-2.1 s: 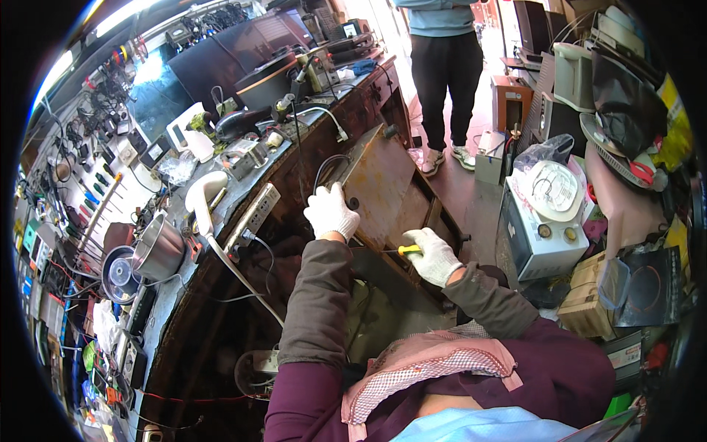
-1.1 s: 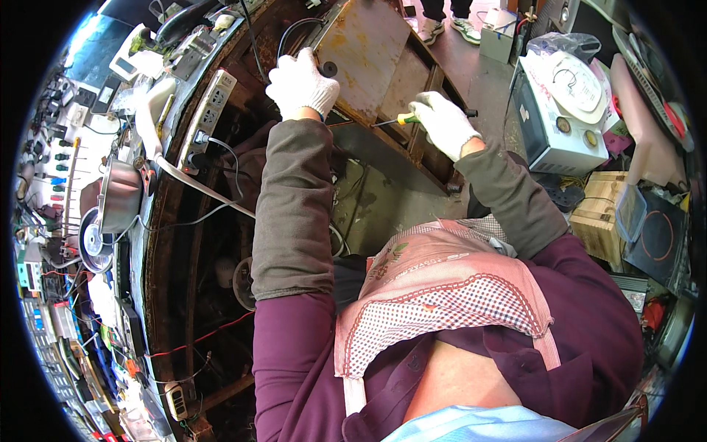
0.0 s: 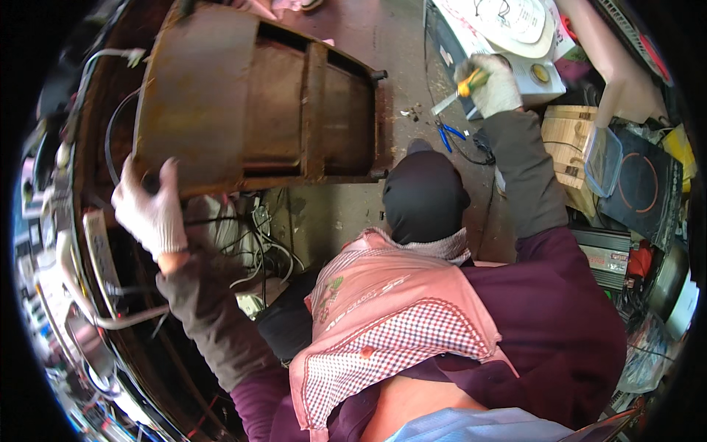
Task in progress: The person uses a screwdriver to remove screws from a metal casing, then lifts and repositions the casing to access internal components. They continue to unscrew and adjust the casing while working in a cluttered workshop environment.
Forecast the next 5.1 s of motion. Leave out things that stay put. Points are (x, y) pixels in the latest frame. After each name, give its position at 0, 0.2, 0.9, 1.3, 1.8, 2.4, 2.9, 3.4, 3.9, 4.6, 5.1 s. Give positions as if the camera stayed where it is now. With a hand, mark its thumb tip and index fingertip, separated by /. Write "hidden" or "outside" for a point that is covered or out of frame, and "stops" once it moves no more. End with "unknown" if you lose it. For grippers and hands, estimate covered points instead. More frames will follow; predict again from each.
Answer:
rusty metal appliance casing: (249, 105) (255, 120) (251, 108) (250, 100) (246, 99) stops
yellow and green screwdriver: (464, 88) (451, 142) (402, 94) (368, 66) (280, 45) (285, 49) (288, 48) (286, 49) (283, 50) (284, 64) hidden
left hand: (165, 162)/(131, 154) (147, 179)/(124, 182) (145, 189)/(119, 193) (151, 186)/(125, 185) stops
right hand: (472, 56)/(466, 55) (443, 109)/(444, 110) (417, 107)/(419, 107) (347, 37)/(348, 41) (265, 12)/(263, 17) (257, 20)/(254, 23) (257, 18)/(254, 22) (259, 17)/(254, 23) (260, 17)/(257, 19) (257, 23)/(254, 26) (248, 30)/(246, 26)

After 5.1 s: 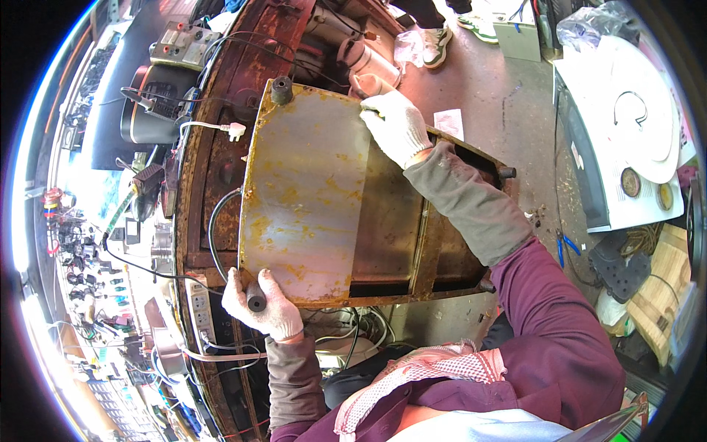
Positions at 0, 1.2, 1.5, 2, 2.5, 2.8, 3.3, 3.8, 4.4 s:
right hand: (365, 114)/(364, 108) (380, 106)/(379, 105) (381, 108)/(378, 105) (379, 110)/(378, 104) (376, 105)/(374, 103) (374, 110)/(373, 108) (366, 107)/(379, 107) (362, 110)/(377, 105) (392, 87)/(398, 82)

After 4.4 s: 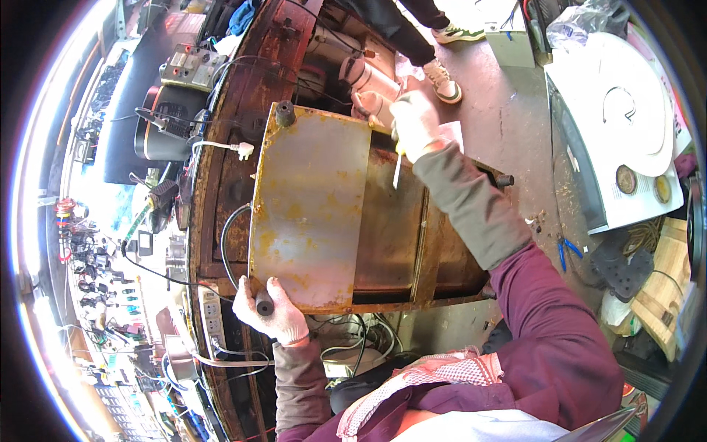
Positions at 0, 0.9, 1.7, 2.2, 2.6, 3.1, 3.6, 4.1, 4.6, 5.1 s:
rusty metal appliance casing: (362, 214) (360, 216) (361, 214) (362, 215) (349, 223) (330, 239) (320, 243) (311, 256) (304, 266) (305, 266)
yellow and green screwdriver: (401, 150) (400, 109) (396, 115) (392, 111) (402, 104) (411, 96) (414, 92) (413, 91) (412, 92) (418, 91)
left hand: (270, 281)/(242, 279) (271, 285)/(243, 282) (272, 284)/(243, 282) (275, 283)/(245, 281) (279, 278)/(248, 277) stops
right hand: (387, 106)/(392, 102) (405, 93)/(415, 87) (399, 110)/(400, 86) (391, 106)/(398, 97) (412, 103)/(401, 98) (422, 85)/(419, 83) (419, 70)/(430, 81) (413, 79)/(417, 64) (414, 72)/(422, 75) (419, 69)/(426, 75)

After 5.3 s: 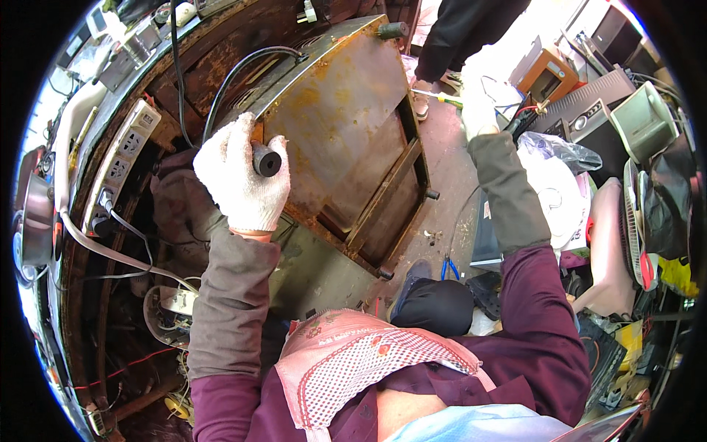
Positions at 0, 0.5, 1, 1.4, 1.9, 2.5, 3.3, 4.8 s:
rusty metal appliance casing: (337, 146) (333, 147) (352, 155) (333, 163) (322, 160) (342, 144) (301, 148) (310, 143)
yellow and green screwdriver: (442, 97) (437, 95) (468, 128) (466, 153) (462, 180) (457, 210) (319, 220) (301, 195)
left hand: (275, 140)/(252, 113) (273, 141)/(252, 114) (246, 143)/(225, 122) (231, 133)/(207, 125) (215, 136)/(188, 125) (268, 150)/(233, 109) (291, 198)/(234, 162) (283, 202)/(237, 162)
right hand: (456, 89)/(456, 94) (453, 92)/(451, 92) (483, 136)/(481, 124) (443, 244)/(443, 243) (431, 232)/(435, 234) (454, 184)/(452, 179) (297, 182)/(293, 175) (279, 191)/(283, 180)

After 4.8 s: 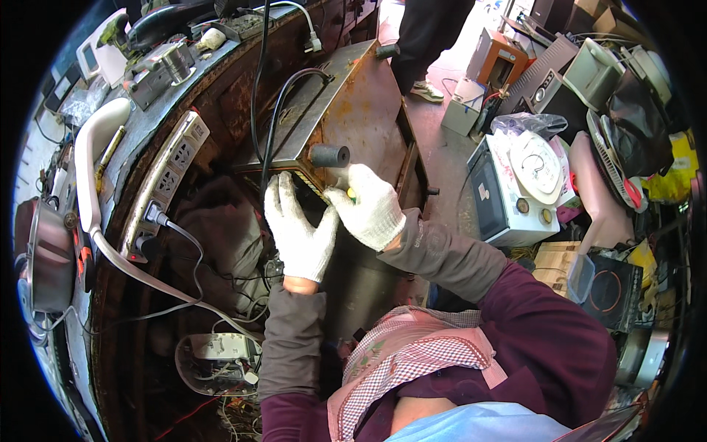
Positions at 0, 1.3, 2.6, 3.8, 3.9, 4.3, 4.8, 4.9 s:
rusty metal appliance casing: (348, 149) (342, 164) (355, 157) (361, 150) (365, 153) (364, 155) (353, 166) (353, 166)
yellow and green screwdriver: (352, 192) (386, 176) (388, 177) (390, 184) (404, 176) (398, 175) (395, 172) (389, 179)
left hand: (329, 207)/(282, 175) (337, 193)/(279, 163) (346, 187)/(285, 157) (347, 190)/(288, 152) (350, 189)/(292, 151) (339, 195)/(294, 156) (289, 194)/(281, 183) (290, 198)/(288, 192)
right hand: (330, 193)/(333, 182) (406, 178)/(420, 155) (409, 178)/(404, 165) (408, 185)/(396, 179) (413, 166)/(411, 176) (423, 180)/(411, 168) (419, 158)/(412, 162) (406, 183)/(405, 156)

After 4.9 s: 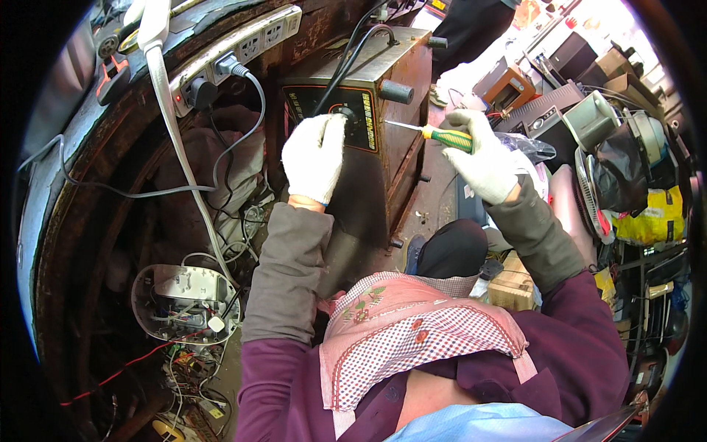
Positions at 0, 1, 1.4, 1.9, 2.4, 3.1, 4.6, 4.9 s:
rusty metal appliance casing: (370, 130) (370, 130) (370, 130) (370, 130) (370, 130) (360, 129) (362, 113) (362, 113)
yellow and green screwdriver: (431, 133) (426, 123) (421, 129) (422, 128) (525, 176) (420, 222) (439, 66) (439, 66)
left hand: (338, 122)/(335, 118) (275, 220)/(270, 218) (276, 214)/(270, 207) (366, 189)/(361, 163) (358, 145)/(346, 116) (360, 136)/(308, 107) (373, 138)/(318, 97) (375, 139)/(316, 99)
right hand: (446, 139)/(448, 119) (441, 125)/(439, 114) (434, 130)/(432, 133) (432, 136)/(427, 129) (530, 180)/(517, 168) (417, 220)/(419, 223) (427, 60)/(422, 57) (427, 59)/(424, 58)

